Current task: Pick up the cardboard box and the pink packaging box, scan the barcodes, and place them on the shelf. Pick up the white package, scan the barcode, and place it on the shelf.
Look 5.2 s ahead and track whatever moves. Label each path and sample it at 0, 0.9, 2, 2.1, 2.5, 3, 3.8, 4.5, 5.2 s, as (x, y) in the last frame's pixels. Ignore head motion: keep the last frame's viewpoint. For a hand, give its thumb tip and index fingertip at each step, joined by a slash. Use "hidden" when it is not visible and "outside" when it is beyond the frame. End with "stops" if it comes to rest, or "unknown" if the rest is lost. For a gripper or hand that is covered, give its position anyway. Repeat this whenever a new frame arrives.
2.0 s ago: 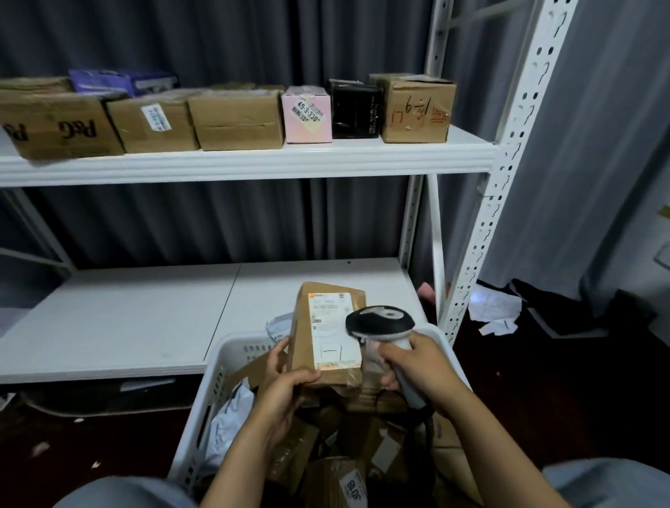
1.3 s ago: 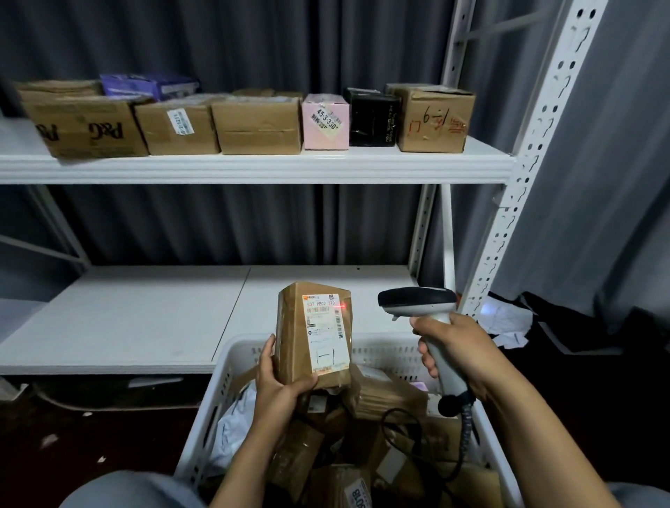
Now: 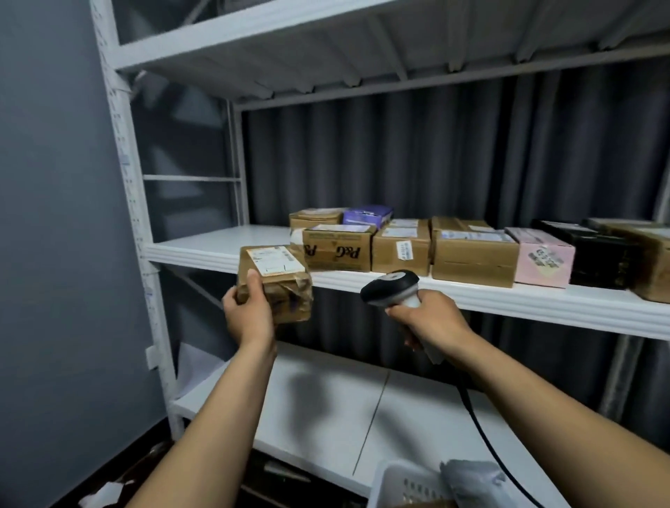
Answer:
handheld barcode scanner: (398, 295) (380, 253) (437, 280) (471, 306) (645, 474) outside outside outside outside
taped cardboard box with orange-edged label: (274, 283) (281, 248) (286, 244) stops
white plastic mailer package: (476, 485) (476, 485) (476, 485) (476, 485) (476, 485) outside outside outside outside
left hand: (249, 266)/(245, 282) (270, 245)/(240, 237) (351, 290)/(343, 254) (379, 316)/(371, 280) (491, 481)/(471, 429) outside/(503, 467) (520, 507)/(497, 486) outside outside/(471, 491)
right hand: (388, 308)/(399, 314) (373, 262)/(379, 266) (430, 293)/(439, 303) (463, 322)/(473, 329) (628, 489)/outside outside outside outside outside

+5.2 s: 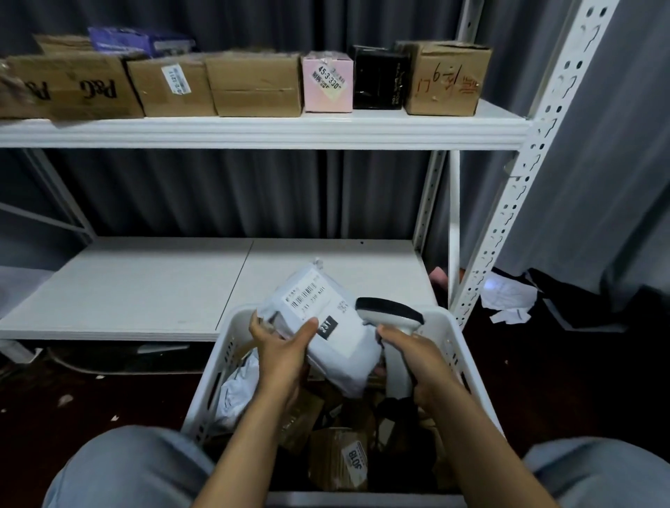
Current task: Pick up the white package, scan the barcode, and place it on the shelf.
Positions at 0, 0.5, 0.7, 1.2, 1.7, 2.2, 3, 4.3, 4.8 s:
handheld barcode scanner: (393, 323) (390, 306) (393, 300) (395, 291) (381, 284) (313, 247) (358, 112) (454, 74) (436, 81)
white plastic mailer package: (325, 327) (302, 338) (302, 338) (307, 341) (307, 332) (270, 287) (269, 165) (340, 97) (345, 100)
left hand: (318, 323)/(263, 305) (307, 344)/(279, 329) (307, 344)/(282, 328) (311, 344)/(289, 328) (294, 316)/(276, 324) (253, 285)/(250, 268) (245, 148)/(247, 142) (321, 66)/(311, 97) (361, 105)/(323, 67)
right hand: (375, 329)/(375, 337) (380, 317)/(388, 328) (383, 312)/(392, 321) (383, 303)/(393, 315) (364, 296)/(369, 307) (294, 256)/(292, 266) (336, 124)/(338, 131) (437, 90)/(443, 94) (422, 98)/(427, 108)

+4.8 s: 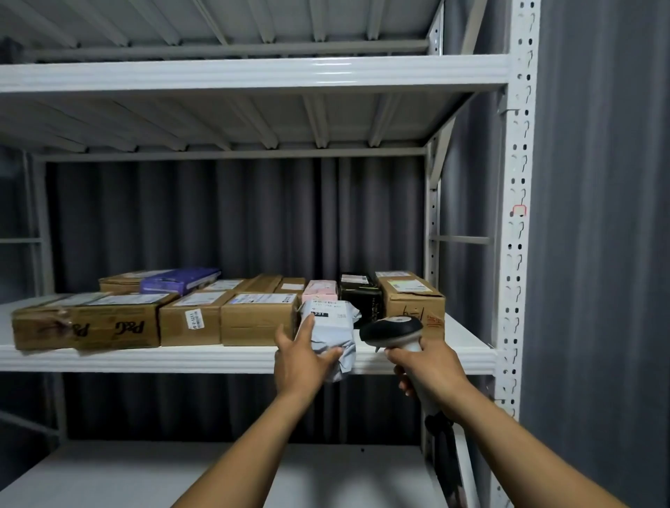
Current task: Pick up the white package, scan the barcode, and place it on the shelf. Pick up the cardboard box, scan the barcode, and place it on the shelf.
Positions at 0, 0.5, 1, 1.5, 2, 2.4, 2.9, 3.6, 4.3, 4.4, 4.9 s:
handheld barcode scanner: (398, 337) (411, 339) (421, 329) (428, 326) (408, 397) outside outside outside outside outside outside
white plastic mailer package: (330, 335) (330, 333) (329, 322) (331, 322) (316, 332) stops
left hand: (341, 347)/(311, 315) (322, 337)/(309, 325) (323, 320)/(307, 310) (323, 322)/(311, 311) (318, 400)/(303, 378) outside outside outside outside outside outside
right hand: (388, 351)/(394, 357) (401, 351)/(409, 357) (411, 341)/(418, 345) (419, 339)/(425, 344) (400, 417)/(408, 426) outside outside outside outside outside outside

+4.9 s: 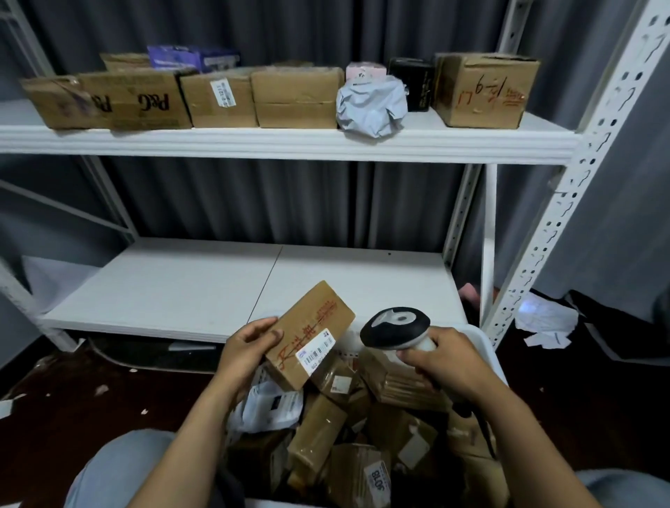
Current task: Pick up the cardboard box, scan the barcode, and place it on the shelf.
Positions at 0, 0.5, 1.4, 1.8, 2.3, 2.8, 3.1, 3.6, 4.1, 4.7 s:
handheld barcode scanner: (401, 335) (417, 331) (448, 266) (494, 165) (608, 66) (561, 86) (548, 89) (525, 108) (508, 248) (481, 354)
small cardboard box with red handwriting: (309, 334) (311, 327) (365, 263) (414, 181) (432, 64) (441, 98) (442, 108) (436, 104) (432, 112) (432, 112)
left hand: (280, 334)/(280, 321) (281, 328)/(280, 314) (329, 259)/(331, 245) (393, 154)/(390, 136) (457, 56)/(439, 21) (448, 101)/(424, 65) (444, 124)/(439, 81) (428, 117)/(419, 82) (405, 273)/(396, 247) (404, 376)/(386, 365)
right hand: (396, 351)/(405, 351) (414, 354)/(426, 356) (429, 282)/(427, 276) (467, 181)/(469, 172) (575, 76)/(565, 86) (539, 98)/(535, 101) (528, 97)/(525, 104) (509, 122)/(509, 130) (493, 268)/(502, 274) (476, 368)/(482, 368)

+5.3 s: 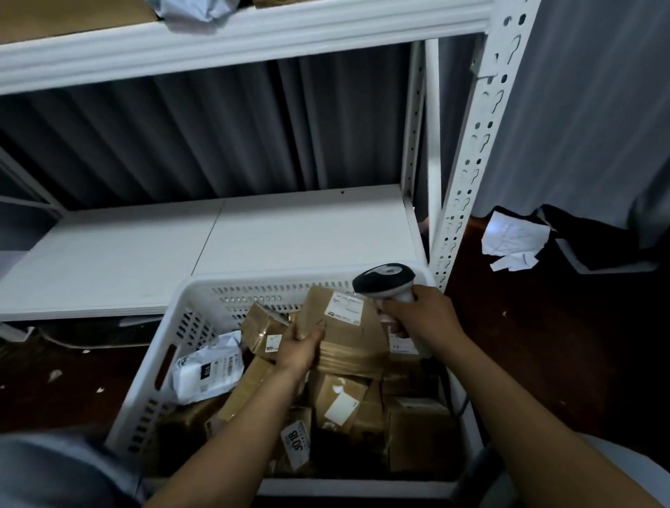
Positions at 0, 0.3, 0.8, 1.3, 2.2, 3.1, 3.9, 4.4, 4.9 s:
handheld barcode scanner: (388, 286) (389, 289) (412, 283) (396, 284) (400, 286) (347, 203) hidden outside outside
flat cardboard box marked 4-1: (343, 331) (342, 315) (351, 326) (302, 319) (279, 326) (172, 243) hidden outside outside
left hand: (322, 329)/(297, 321) (308, 341)/(286, 316) (318, 380)/(303, 317) (296, 335)/(257, 301) (275, 343)/(237, 317) (156, 209)/(169, 228) unknown
right hand: (379, 300)/(386, 303) (375, 297)/(380, 299) (396, 293)/(398, 292) (380, 296)/(382, 306) (386, 294)/(391, 316) (307, 221)/(308, 214) unknown

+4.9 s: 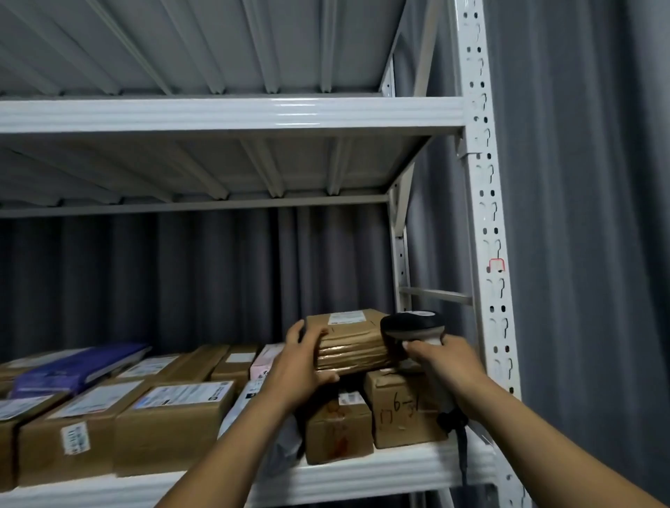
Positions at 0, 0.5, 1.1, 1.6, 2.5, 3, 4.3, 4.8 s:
handheld barcode scanner: (417, 332) (441, 331) (427, 334) (438, 406) outside outside outside outside
flat cardboard box marked 4-1: (349, 340) (363, 327) (359, 332) (359, 355) hidden hidden hidden hidden
left hand: (337, 374)/(326, 325) (334, 348)/(336, 312) (328, 352)/(326, 318) (312, 442)/(310, 389) outside unknown
right hand: (403, 343)/(410, 345) (428, 338)/(436, 346) (415, 345)/(425, 349) (422, 429)/(435, 432) outside outside outside outside

